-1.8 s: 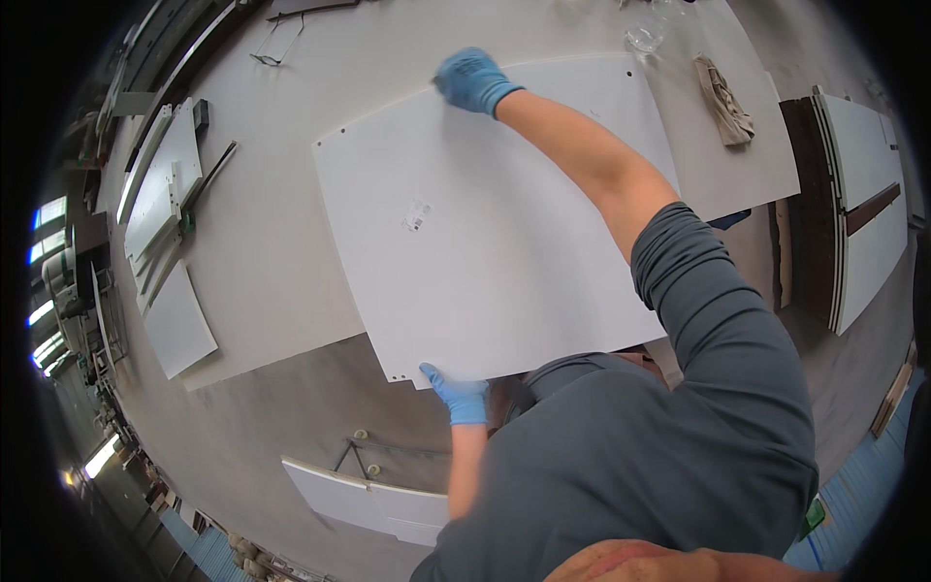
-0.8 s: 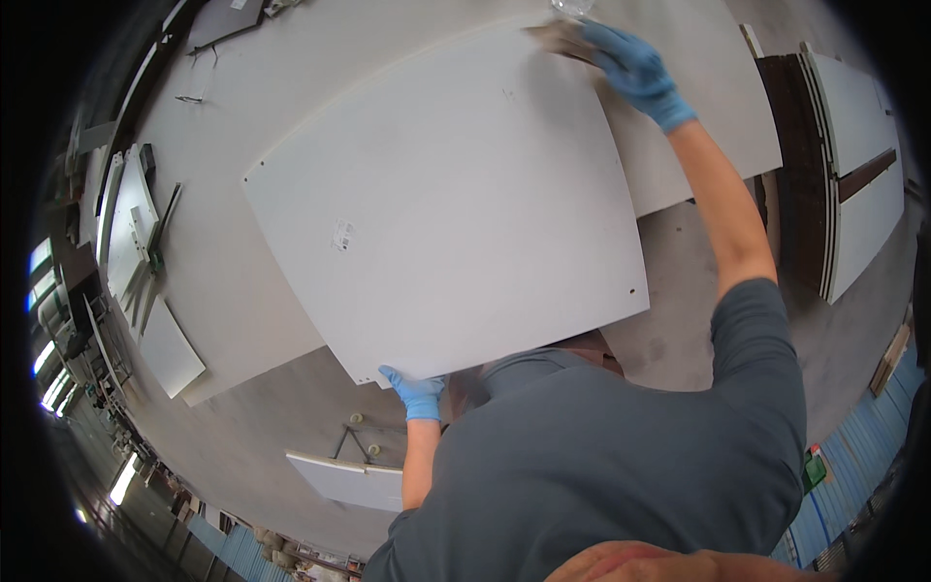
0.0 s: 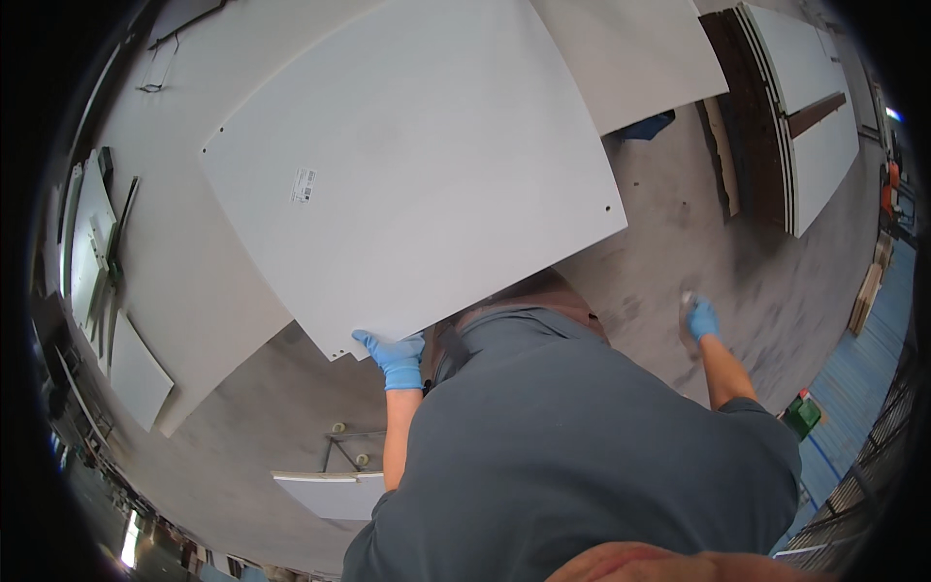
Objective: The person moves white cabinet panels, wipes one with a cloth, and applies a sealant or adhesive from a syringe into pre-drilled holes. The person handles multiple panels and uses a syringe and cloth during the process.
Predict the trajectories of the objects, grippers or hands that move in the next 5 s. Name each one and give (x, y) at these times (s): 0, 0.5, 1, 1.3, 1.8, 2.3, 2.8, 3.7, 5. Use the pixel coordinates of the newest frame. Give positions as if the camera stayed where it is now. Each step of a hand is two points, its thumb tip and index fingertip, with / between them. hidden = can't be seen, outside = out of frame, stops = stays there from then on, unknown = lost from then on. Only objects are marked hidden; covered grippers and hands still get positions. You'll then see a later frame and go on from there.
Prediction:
large white cabinet panel: (407, 150) (413, 153) (407, 147) (408, 149) (396, 157) (403, 179) (407, 191) (419, 192) (399, 162)
beige cloth: (689, 313) (686, 235) (546, 126) (422, 320) (598, 192) (711, 211) (310, 297) (326, 213) (304, 214)
left hand: (350, 331)/(377, 299) (345, 319)/(377, 292) (352, 317)/(380, 289) (351, 320)/(379, 294) (352, 318)/(383, 288) (362, 318)/(394, 291) (393, 321)/(413, 306) (382, 321)/(404, 309) (377, 348)/(373, 329)
right hand: (679, 305)/(686, 297) (698, 237)/(703, 226) (565, 176)/(561, 146) (469, 329)/(458, 330) (587, 234)/(581, 225) (709, 203)/(709, 203) (331, 297)/(320, 300) (508, 364)/(484, 355) (308, 262)/(293, 235)

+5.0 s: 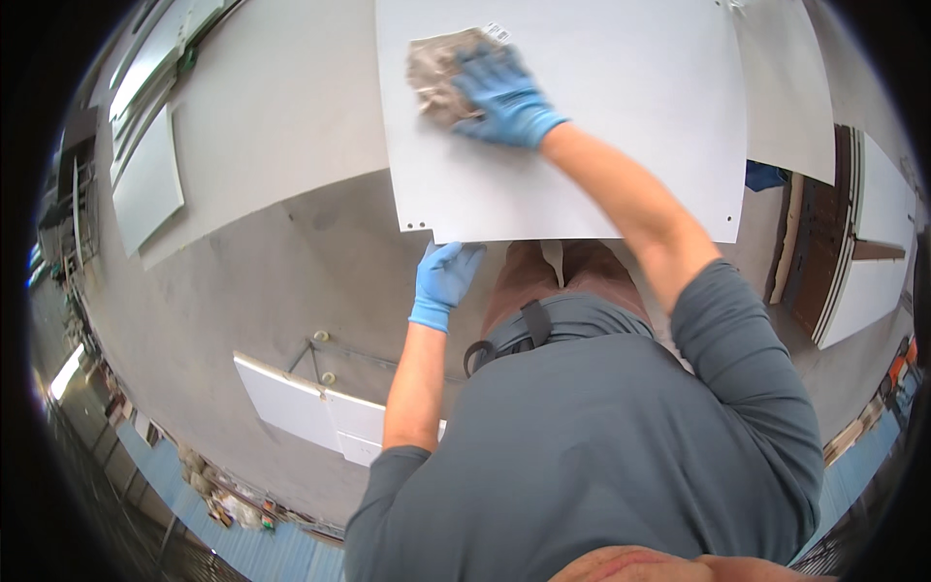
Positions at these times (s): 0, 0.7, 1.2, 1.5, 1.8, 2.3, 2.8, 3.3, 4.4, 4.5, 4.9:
large white cabinet panel: (575, 80) (563, 85) (541, 98) (559, 95) (563, 92) (565, 92) (546, 96) (541, 97) (549, 98) (549, 96) (557, 95)
beige cloth: (451, 76) (762, 154) (696, 33) (727, 28) outside (400, 201) outside (762, 146) (671, 170) (738, 187) (777, 175)
left hand: (452, 247)/(456, 225) (437, 236)/(445, 220) (432, 245)/(436, 233) (446, 247)/(445, 225) (452, 242)/(449, 221) (442, 247)/(442, 231) (428, 254)/(430, 237) (421, 247)/(427, 233) (417, 235)/(426, 225) (418, 234)/(426, 223) (442, 221)/(463, 216)
right hand: (450, 109)/(450, 77) (756, 137)/(761, 125) (699, 38)/(699, 15) (700, 7)/(725, 2) outside (403, 216)/(379, 209) outside (767, 168)/(768, 145) (690, 204)/(690, 185) (746, 213)/(751, 196) (788, 183)/(798, 172)

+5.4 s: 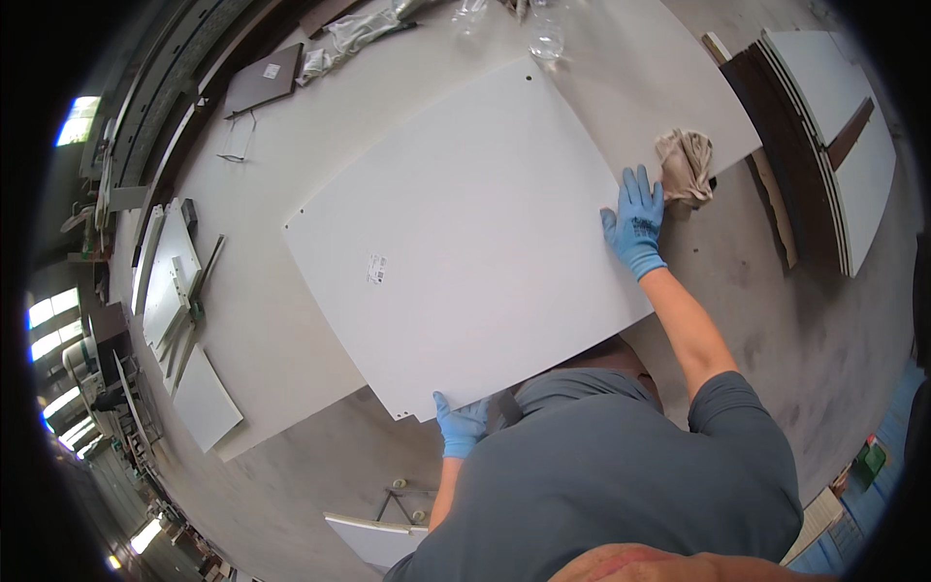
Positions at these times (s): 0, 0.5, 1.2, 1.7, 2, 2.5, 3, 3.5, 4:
large white cabinet panel: (465, 244) (439, 221) (473, 244) stops
small white sealant tube: hidden hidden (526, 4) (563, 0) (632, 56) (600, 222) (612, 254) (631, 207) (641, 215)
left hand: (432, 391)/(454, 378) (406, 377)/(429, 372) (496, 151)/(458, 131) (482, 155)/(446, 135) (481, 148)/(445, 132) (568, 239)/(572, 238) (578, 277)/(580, 279) (483, 204)/(485, 211) (481, 213)/(480, 212)
right hand: (606, 209)/(623, 182) (568, 164)/(575, 153) (533, 16)/(539, 15) (557, 0)/(557, 9) (616, 52)/(619, 51) (595, 228)/(588, 210) (593, 263)/(588, 270) (621, 211)/(613, 204) (628, 225)/(621, 217)

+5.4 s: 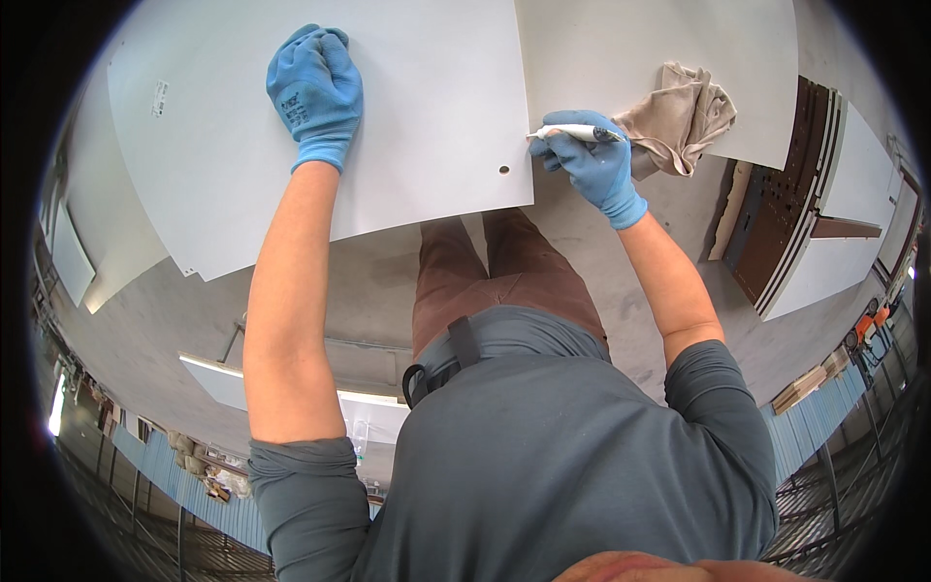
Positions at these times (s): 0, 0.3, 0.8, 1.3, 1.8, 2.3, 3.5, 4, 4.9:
small white sealant tube: (576, 132) (575, 132) (578, 132) (579, 132) (578, 132) (580, 134) (578, 135) (579, 132) (671, 279)
left hand: (334, 39)/(337, 47) (336, 38)/(337, 46) (333, 36)/(339, 44) (335, 35)/(339, 43) (337, 35)/(338, 42) (336, 35)/(339, 42) (334, 36)/(338, 40) (333, 36)/(338, 40) (512, 315)/(505, 274)
right hand: (546, 135)/(543, 125) (546, 133)/(543, 126) (548, 131)/(544, 128) (548, 131)/(546, 127) (548, 131)/(544, 128) (548, 133)/(546, 129) (547, 136)/(546, 131) (547, 131)/(544, 127) (611, 282)/(586, 240)

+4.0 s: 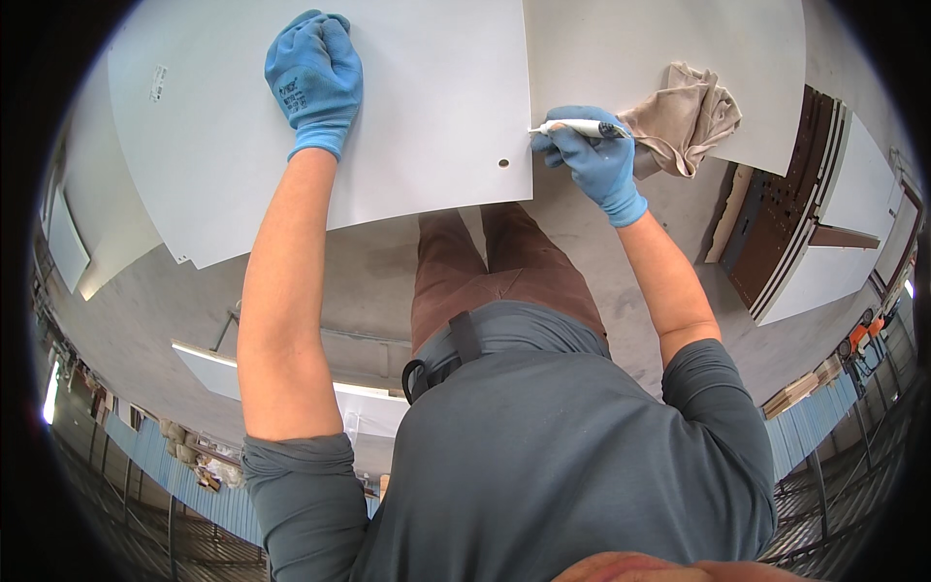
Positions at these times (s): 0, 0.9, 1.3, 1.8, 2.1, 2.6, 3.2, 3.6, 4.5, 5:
small white sealant tube: (582, 128) (676, 282) (623, 357) (613, 368) (619, 378) (632, 265) (592, 216) (594, 173) (581, 152) (571, 140)
left hand: (335, 22)/(341, 27) (509, 313)/(503, 270) (505, 375)/(507, 346) (517, 366)/(518, 352) (524, 366)/(530, 349) (542, 323)/(537, 315) (562, 296)/(564, 282) (405, 70)/(392, 48) (387, 65)/(367, 45) (401, 63)/(367, 37)
right hand: (550, 125)/(546, 122) (615, 282)/(590, 237) (550, 393)/(549, 347) (543, 386)/(557, 359) (552, 398)/(564, 372) (579, 287)/(560, 265) (565, 235)/(580, 195) (580, 184)/(589, 152) (572, 161)/(570, 142) (564, 148)/(562, 127)

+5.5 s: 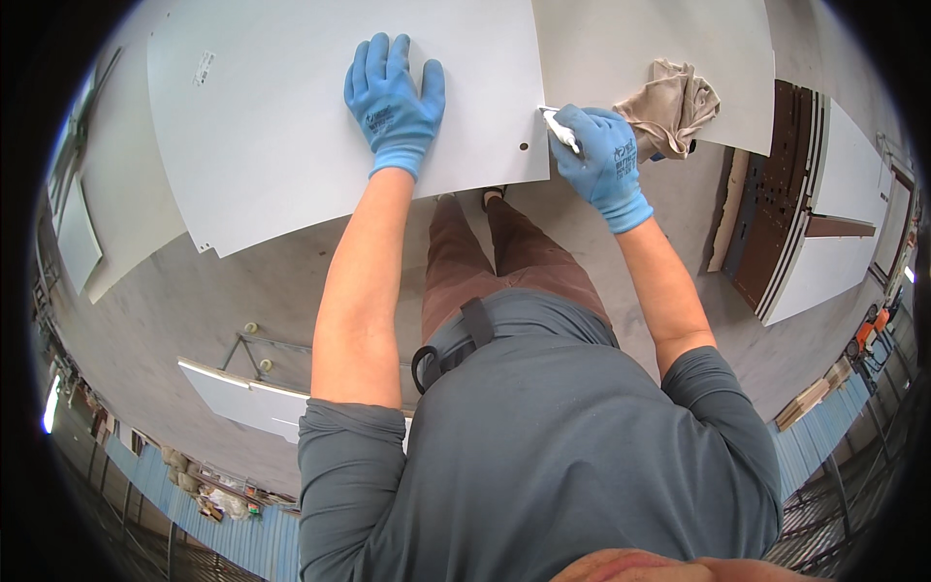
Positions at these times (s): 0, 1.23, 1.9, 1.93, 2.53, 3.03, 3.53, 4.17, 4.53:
small white sealant tube: (560, 129) (574, 170) (560, 152) (560, 153) (561, 152) (578, 156) (562, 152) (564, 156) (568, 164)
right hand: (556, 131)/(561, 120) (578, 179)/(573, 155) (566, 165)/(564, 140) (565, 164)/(563, 140) (565, 165)/(564, 146) (581, 167)/(578, 145) (571, 162)/(564, 141) (572, 165)/(566, 143) (576, 172)/(568, 150)

